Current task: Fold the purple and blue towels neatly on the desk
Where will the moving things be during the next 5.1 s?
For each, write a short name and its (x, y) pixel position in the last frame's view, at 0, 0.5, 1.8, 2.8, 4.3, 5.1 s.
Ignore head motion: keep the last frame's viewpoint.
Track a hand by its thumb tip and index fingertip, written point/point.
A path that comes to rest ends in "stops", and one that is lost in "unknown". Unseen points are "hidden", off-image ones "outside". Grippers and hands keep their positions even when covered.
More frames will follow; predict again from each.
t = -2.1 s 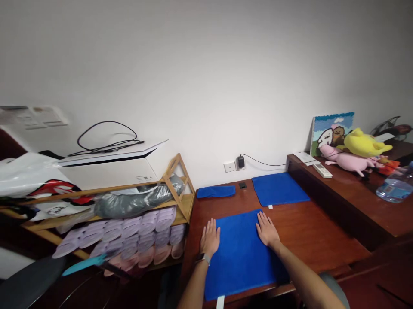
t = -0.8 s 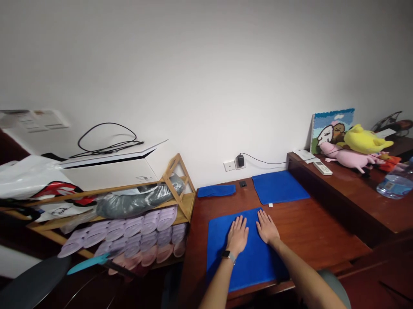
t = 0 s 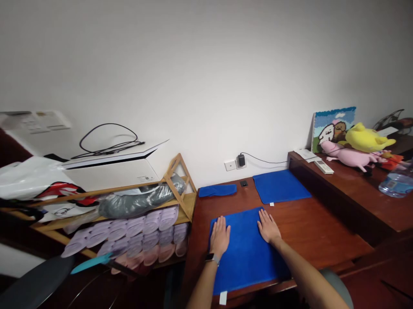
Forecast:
left hand: (230, 227)/(226, 217) (232, 225)/(227, 215) (241, 233)/(237, 220) (248, 256)/(245, 240) (256, 247)/(252, 232) (251, 243)/(247, 229)
right hand: (258, 221)/(260, 211) (258, 220)/(259, 211) (258, 221)/(260, 211) (249, 258)/(248, 241) (250, 248)/(248, 233) (252, 241)/(251, 227)

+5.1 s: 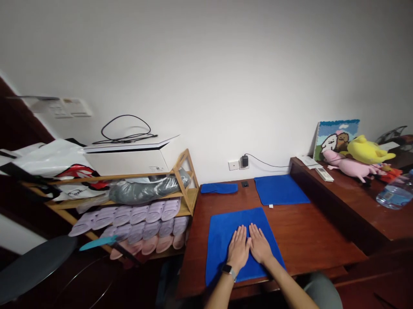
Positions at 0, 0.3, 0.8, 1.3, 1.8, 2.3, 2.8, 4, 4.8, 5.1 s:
left hand: (249, 241)/(246, 228) (231, 241)/(229, 230) (246, 236)/(243, 224) (223, 233)/(218, 224) (249, 222)/(247, 213) (226, 223)/(222, 214) (225, 224)/(222, 215) (239, 217)/(237, 208) (234, 220)/(232, 211) (244, 222)/(241, 213)
right hand: (250, 239)/(250, 226) (253, 237)/(256, 225) (252, 234)/(253, 223) (252, 233)/(253, 223) (252, 232)/(253, 222) (244, 225)/(245, 217) (253, 215)/(256, 208) stops

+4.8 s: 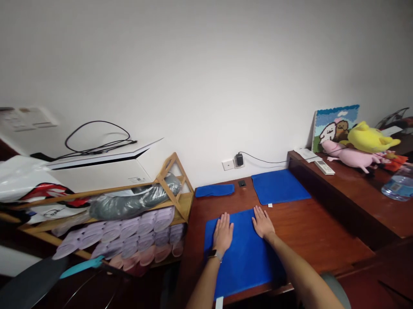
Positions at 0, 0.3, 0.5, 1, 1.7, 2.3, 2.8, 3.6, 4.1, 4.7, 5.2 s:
left hand: (232, 224)/(229, 214) (242, 226)/(238, 215) (221, 227)/(217, 217) (248, 227)/(245, 216) (227, 228)/(224, 217) (219, 225)/(214, 217) (246, 224)/(243, 213) (246, 228)/(243, 216) (216, 236)/(211, 226) (236, 241)/(232, 228) (223, 246)/(218, 235)
right hand: (253, 217)/(255, 208) (253, 217)/(255, 207) (253, 217)/(255, 207) (253, 217)/(255, 208) (253, 219)/(254, 209) (253, 217)/(254, 208) (253, 218)/(254, 208) (253, 218)/(255, 208) (253, 218)/(255, 208) (253, 218)/(255, 208) (247, 236)/(247, 223)

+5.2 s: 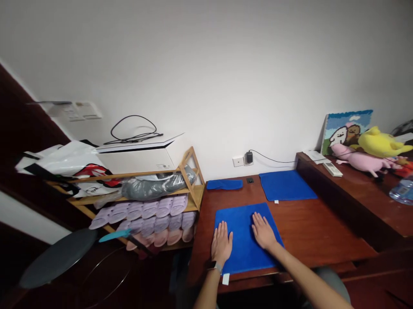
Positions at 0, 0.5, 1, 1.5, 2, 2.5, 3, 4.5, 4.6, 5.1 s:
square folded blue towel: (248, 236) (248, 236) (248, 236) (248, 236) (254, 238) (299, 254) (291, 164) (285, 186) stops
left hand: (231, 233)/(226, 223) (246, 239)/(243, 226) (231, 247)/(227, 233) (220, 283)/(227, 268) (209, 273)/(222, 265) (246, 219)/(247, 217) (266, 158)/(265, 158) (214, 216)/(216, 212) stops
right hand: (254, 226)/(253, 215) (256, 241)/(257, 227) (256, 241)/(257, 227) (280, 274)/(271, 257) (300, 258)/(290, 250) (355, 222)/(343, 212) (325, 151)/(321, 149) (258, 199)/(254, 200) (245, 196)/(242, 195) (234, 187)/(233, 188)

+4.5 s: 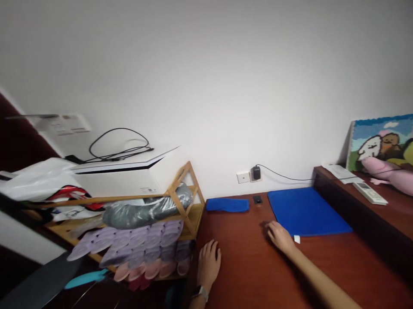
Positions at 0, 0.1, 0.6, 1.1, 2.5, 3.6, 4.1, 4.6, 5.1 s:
long blue towel: (228, 205) (228, 205) (221, 205) (231, 270) outside outside outside outside outside
left hand: (214, 249)/(216, 242) (215, 250)/(218, 242) (215, 253)/(218, 244) (225, 260)/(229, 260) (188, 263)/(183, 246) outside outside (195, 257)/(197, 256) (211, 267)/(211, 253)
right hand: (270, 228)/(264, 228) (252, 222)/(249, 220) (239, 208)/(238, 209) (248, 259)/(247, 269) outside outside outside (362, 244)/(356, 238) (324, 271)/(320, 256)

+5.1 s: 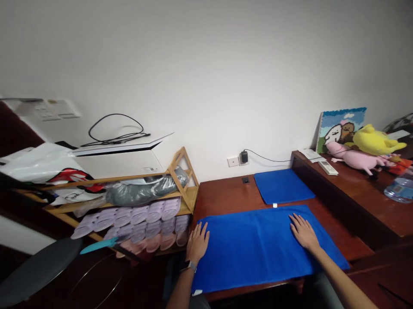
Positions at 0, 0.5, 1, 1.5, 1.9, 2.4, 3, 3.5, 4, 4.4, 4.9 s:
left hand: (207, 232)/(206, 223) (209, 229)/(207, 219) (211, 226)/(209, 216) (211, 226)/(209, 215) (211, 226)/(208, 215) (211, 225)/(208, 215) (211, 223)/(210, 214) (211, 223)/(209, 213) (208, 241)/(211, 233) (206, 280)/(210, 259) (204, 280)/(207, 260)
right hand: (292, 225)/(290, 217) (227, 229)/(226, 219) (256, 219)/(256, 209) (295, 213)/(297, 205) (243, 222)/(241, 211) (297, 213)/(300, 206) (232, 222)/(230, 212) (298, 217)/(299, 208) (269, 227)/(267, 216) (216, 277)/(214, 255) (318, 253)/(313, 238)

